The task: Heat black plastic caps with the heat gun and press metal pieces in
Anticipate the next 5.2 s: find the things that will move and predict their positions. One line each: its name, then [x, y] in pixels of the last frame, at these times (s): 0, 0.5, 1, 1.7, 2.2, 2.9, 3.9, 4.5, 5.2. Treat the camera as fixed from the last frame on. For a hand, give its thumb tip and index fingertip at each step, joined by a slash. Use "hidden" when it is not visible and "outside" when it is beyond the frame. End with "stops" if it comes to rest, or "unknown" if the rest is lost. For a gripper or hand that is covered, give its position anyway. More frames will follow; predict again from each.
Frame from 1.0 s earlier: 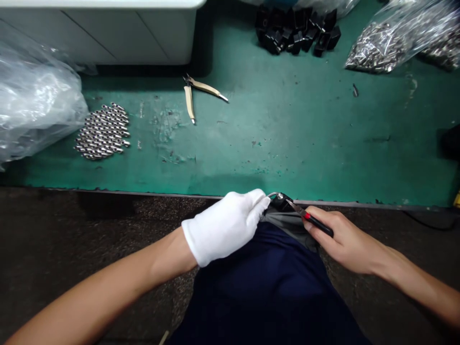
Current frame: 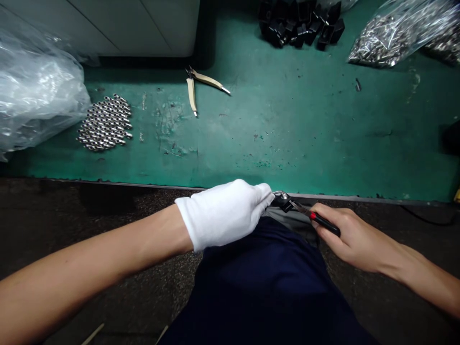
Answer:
red and black pliers: [314, 216] [311, 217] [317, 214] [315, 220] [309, 219] [306, 204] [308, 201] [308, 195] [307, 194]
bent metal hex key: [272, 194] [270, 202] [275, 196] [275, 196] [273, 195] [276, 177] [269, 173] [266, 174] [264, 167]
black plastic cap: [283, 201] [280, 207] [285, 204] [287, 208] [286, 207] [289, 186] [283, 185] [281, 182] [282, 175]
small metal insert: [284, 196] [280, 204] [285, 200] [287, 202] [287, 200] [290, 175] [282, 175] [279, 175] [276, 167]
left hand: [273, 201]/[260, 211] [274, 209]/[257, 211] [276, 203]/[260, 208] [275, 198]/[260, 215] [272, 199]/[259, 217] [275, 183]/[270, 201] [272, 179]/[277, 178] [265, 180]/[270, 187] [264, 175]/[269, 182]
right hand: [316, 227]/[319, 231] [320, 231]/[316, 228] [320, 225]/[319, 226] [312, 231]/[309, 233] [304, 229]/[304, 232] [297, 216]/[295, 218] [305, 212]/[303, 215] [309, 209]/[306, 205] [310, 207]/[301, 197]

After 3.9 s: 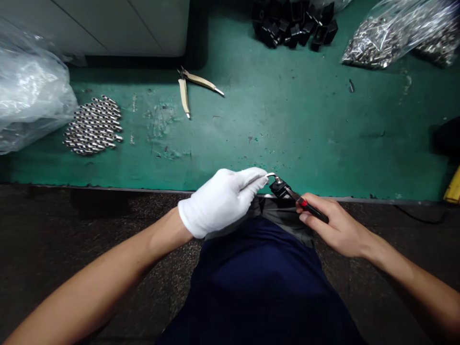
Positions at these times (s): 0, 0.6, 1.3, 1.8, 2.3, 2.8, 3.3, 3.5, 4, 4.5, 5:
red and black pliers: [303, 203] [303, 198] [302, 196] [300, 196] [304, 199] [302, 207] [303, 182] [301, 178] [303, 176] [308, 185] [299, 192]
bent metal hex key: [263, 176] [261, 178] [259, 170] [259, 171] [261, 174] [266, 186] [269, 164] [267, 161] [258, 155] [262, 162] [259, 169]
black plastic cap: [279, 188] [276, 185] [277, 178] [276, 177] [277, 185] [275, 199] [277, 177] [275, 175] [274, 169] [275, 177] [269, 180]
small metal insert: [277, 179] [274, 178] [271, 171] [270, 170] [272, 177] [274, 192] [275, 170] [274, 167] [270, 161] [271, 168] [264, 166]
left hand: [266, 183]/[272, 181] [260, 184]/[265, 191] [258, 179]/[264, 186] [257, 177]/[265, 186] [260, 176]/[260, 192] [268, 188]/[261, 202] [268, 166]/[263, 179] [267, 163]/[263, 177] [257, 160]/[261, 173] [259, 165]/[260, 180] [258, 176]/[255, 189]
right hand: [300, 214]/[298, 217] [304, 212]/[301, 208] [305, 210]/[296, 200] [303, 207]/[300, 207] [311, 210]/[305, 210] [317, 215]/[307, 205] [317, 189]/[314, 183] [314, 185]/[306, 180] [316, 192]/[300, 187] [321, 205]/[301, 204] [302, 205]/[293, 207]

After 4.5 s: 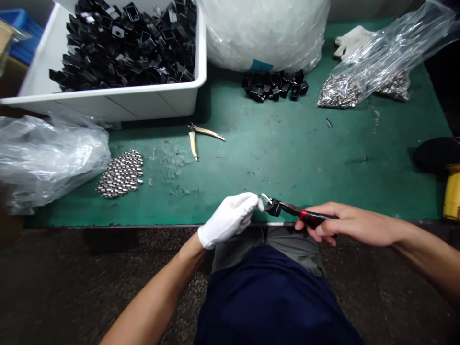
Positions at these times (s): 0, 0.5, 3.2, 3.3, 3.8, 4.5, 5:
red and black pliers: [303, 214] [297, 220] hidden hidden hidden [267, 150] [273, 135]
bent metal hex key: [260, 196] [258, 203] [119, 206] [110, 208] [130, 207] [121, 199] [209, 171]
left hand: [257, 198]/[260, 211] [257, 209]/[256, 221] [120, 212]/[128, 219] [111, 212]/[122, 218] [128, 208]/[144, 220] [122, 201]/[135, 215] [207, 180]/[207, 176]
right hand: [317, 232]/[300, 232] [302, 233]/[294, 235] unknown

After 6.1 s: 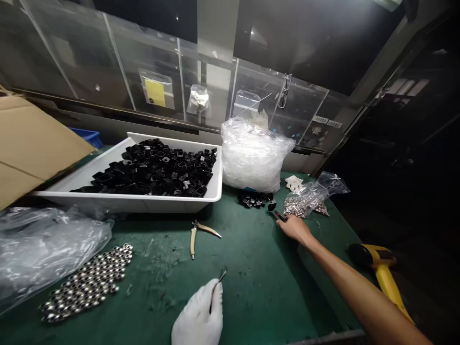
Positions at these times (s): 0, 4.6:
red and black pliers: [280, 217] [215, 298]
bent metal hex key: [217, 285] [221, 261]
black plastic cap: [272, 205] [216, 281]
left hand: [216, 294]/[218, 284] [227, 277]/[225, 277]

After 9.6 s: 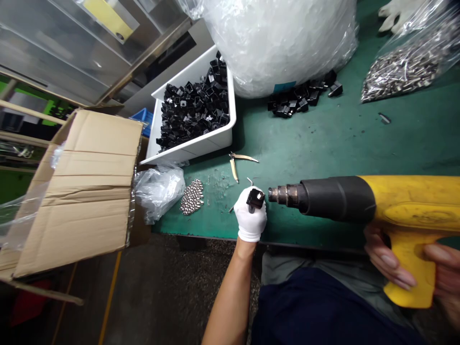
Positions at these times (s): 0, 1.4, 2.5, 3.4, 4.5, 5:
red and black pliers: [252, 209] [255, 202] [259, 199] stops
bent metal hex key: [251, 183] [244, 192] [251, 186] stops
black plastic cap: [255, 197] [266, 190] [269, 187] stops
yellow heat gun: [384, 205] [395, 197] [392, 196] stops
right hand: [427, 249]/[376, 233] [433, 241]/[380, 225] [446, 246]/[384, 222] [451, 249]/[387, 226] [446, 246]/[385, 224] [448, 247]/[386, 225]

